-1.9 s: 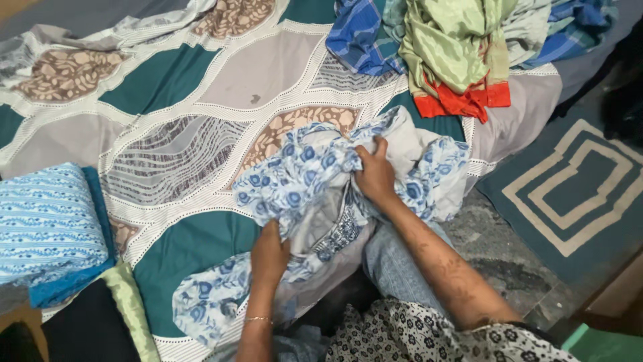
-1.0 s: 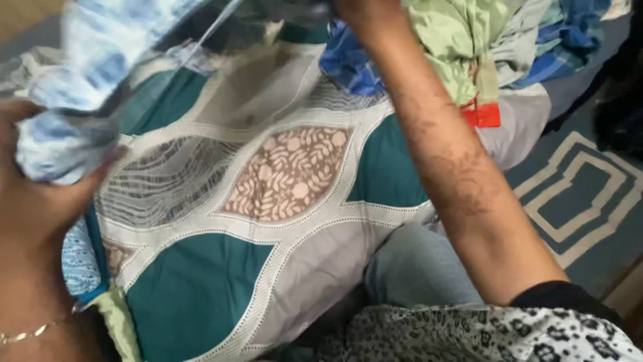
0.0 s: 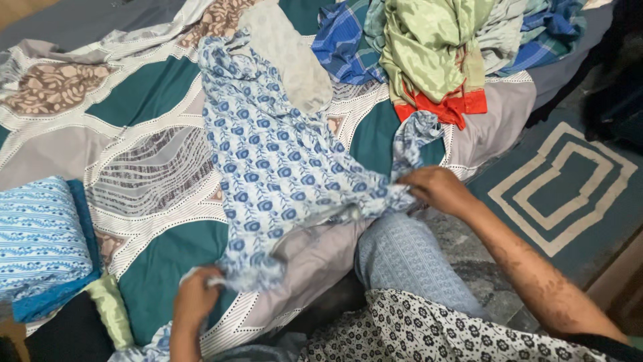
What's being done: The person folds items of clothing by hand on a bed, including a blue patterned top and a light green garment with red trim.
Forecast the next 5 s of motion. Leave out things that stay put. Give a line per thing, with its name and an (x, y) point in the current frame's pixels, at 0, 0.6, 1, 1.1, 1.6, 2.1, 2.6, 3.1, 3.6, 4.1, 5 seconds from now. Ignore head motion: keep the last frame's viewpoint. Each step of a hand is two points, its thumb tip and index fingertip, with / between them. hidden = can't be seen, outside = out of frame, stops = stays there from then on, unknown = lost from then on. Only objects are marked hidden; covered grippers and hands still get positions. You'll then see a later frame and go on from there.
blue floral patterned top: (276, 161) (289, 177) (283, 181) (284, 182) (284, 176) (287, 174) (283, 176) (290, 187) (292, 187) (291, 275) (256, 189)
left hand: (211, 281)/(215, 272) (234, 304)/(234, 281) (235, 225)/(221, 223) (245, 232)/(230, 231) (230, 224)/(230, 215) (200, 227)/(200, 227) (218, 222)/(221, 219) (221, 230)/(227, 222) (220, 227)/(224, 219) (174, 300)/(186, 282) (183, 292)/(184, 274)
right hand: (410, 192)/(399, 180) (437, 226)/(427, 221) (344, 154)/(341, 141) (333, 155)/(331, 136) (335, 131)/(337, 127) (363, 112)/(368, 117) (352, 158)/(357, 166) (362, 155)/(361, 159) (362, 149)/(357, 153) (412, 257)/(403, 250) (365, 202)/(346, 197)

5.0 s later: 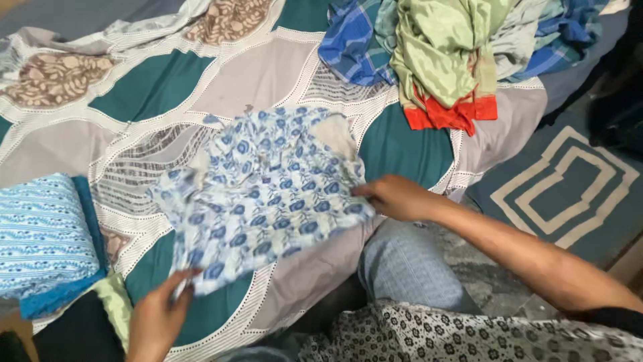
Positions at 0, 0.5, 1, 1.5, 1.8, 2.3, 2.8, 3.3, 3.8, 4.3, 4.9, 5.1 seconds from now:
blue floral patterned top: (266, 191) (260, 222) (211, 82) (254, 169) (259, 175) (254, 173) (258, 175) (258, 178) (257, 183) (255, 185) (256, 185) (262, 181)
left hand: (193, 292)/(193, 274) (177, 217)/(166, 197) (96, 186)/(67, 159) (211, 267)/(213, 273) (207, 286)/(207, 281) (194, 268)/(188, 266) (202, 261)/(207, 258) (187, 268)/(189, 265) (182, 241)/(188, 239) (177, 253)/(173, 245) (186, 243)/(193, 241) (182, 246)/(186, 241)
right hand: (375, 207)/(356, 201) (341, 97)/(330, 100) (363, 56)/(364, 33) (359, 191)/(359, 184) (368, 198)/(368, 192) (371, 185)/(372, 184) (368, 181)/(370, 175) (375, 177)/(379, 177) (344, 171)/(347, 174) (355, 160)/(358, 167) (341, 157)/(345, 160) (359, 141)/(355, 147)

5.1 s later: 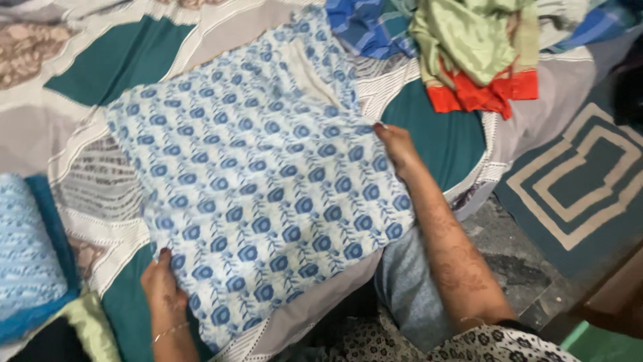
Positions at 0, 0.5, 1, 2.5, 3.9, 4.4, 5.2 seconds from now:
blue floral patterned top: (261, 176) (267, 180) (270, 173) (250, 165) (249, 159) (250, 161) (243, 243)
left hand: (169, 251)/(174, 244) (181, 225)/(188, 225) (170, 213)/(179, 207) (205, 235)/(196, 210) (335, 191)/(341, 180) (303, 166)/(314, 150) outside/(7, 252)
right hand: (373, 131)/(368, 137) (340, 124)/(346, 129) (341, 105)/(340, 104) (366, 174)/(361, 145) (358, 233)/(357, 223) (376, 267)/(355, 243) (393, 237)/(385, 224)

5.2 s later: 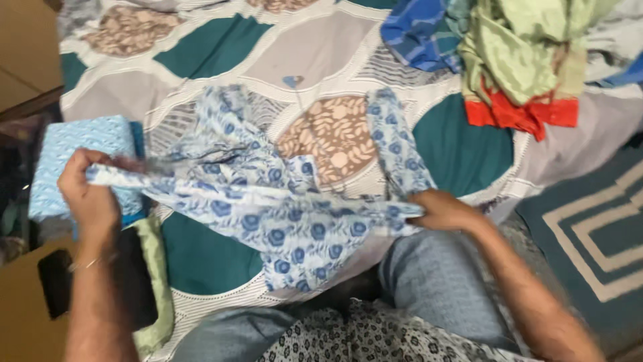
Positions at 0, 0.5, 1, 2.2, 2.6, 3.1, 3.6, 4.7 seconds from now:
blue floral patterned top: (276, 206) (265, 118) (284, 122) (331, 157) (311, 133) (313, 147) (319, 172) (335, 168)
left hand: (109, 173)/(113, 175) (87, 133)/(72, 117) (162, 217)/(166, 202) (179, 231)/(179, 221) (176, 153)/(170, 147) (252, 148)/(247, 128) (182, 250)/(179, 231) (280, 221)/(283, 237)
right hand: (409, 230)/(405, 219) (384, 55)/(388, 44) (517, 102)/(509, 98) (498, 109)/(494, 102) (435, 50)/(435, 46) (431, 78)/(428, 66) (455, 99)/(450, 90) (363, 194)/(345, 178)

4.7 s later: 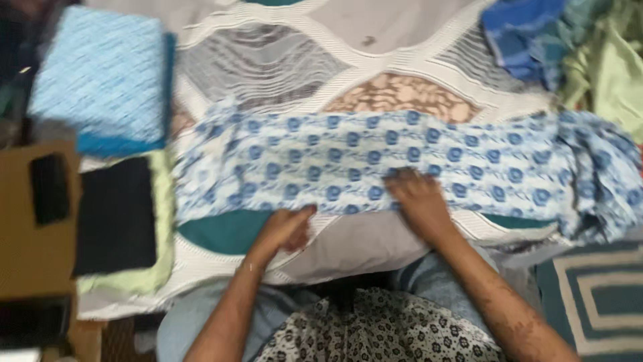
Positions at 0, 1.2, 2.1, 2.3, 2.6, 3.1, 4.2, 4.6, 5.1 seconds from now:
blue floral patterned top: (387, 166) (358, 159) (400, 173) (383, 169) (411, 158) (420, 159) (394, 157) (383, 156) (386, 159)
left hand: (310, 206)/(305, 222) (258, 180)/(258, 184) (247, 174)/(212, 154) (236, 170)/(205, 149) (345, 177)/(332, 148) (519, 171)/(528, 139) (406, 152)/(405, 139) (373, 131)/(367, 141) (371, 136)/(366, 135)
right hand: (407, 204)/(393, 181) (259, 172)/(236, 159) (336, 179)/(331, 150) (476, 177)/(481, 157) (626, 185)/outside (624, 189)/(608, 171) (503, 174)/(514, 151) (510, 181)/(517, 165) (468, 156)/(509, 138)

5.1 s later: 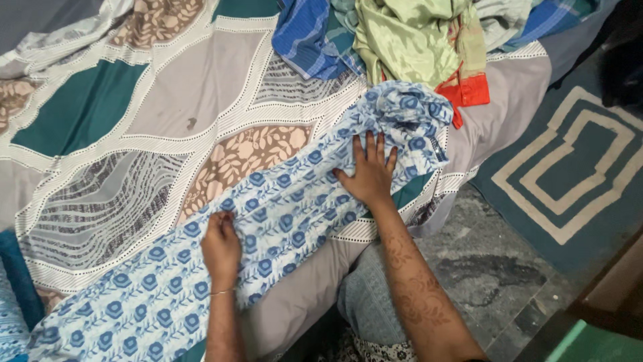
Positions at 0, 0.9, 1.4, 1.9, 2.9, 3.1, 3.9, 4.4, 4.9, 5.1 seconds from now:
blue floral patterned top: (261, 226) (263, 231) (263, 225) (268, 227) (269, 225) (268, 224) (258, 225) (250, 235) (251, 241) (247, 243)
left hand: (232, 218)/(231, 217) (230, 237)/(231, 228) (293, 192)/(286, 178) (387, 171)/(373, 144) (392, 178)/(379, 148) (395, 178)/(385, 145) (282, 176)/(297, 162) (267, 182)/(260, 181) (293, 200)/(257, 182) (293, 190)/(275, 182)
right hand: (336, 173)/(358, 138) (325, 179)/(345, 142) (402, 139)/(407, 128) (435, 134)/(441, 129) (429, 37)/(438, 28) (458, 7)/(461, 10) (390, 165)/(384, 130) (401, 163)/(396, 124) (407, 156)/(400, 135) (407, 158)/(399, 137)

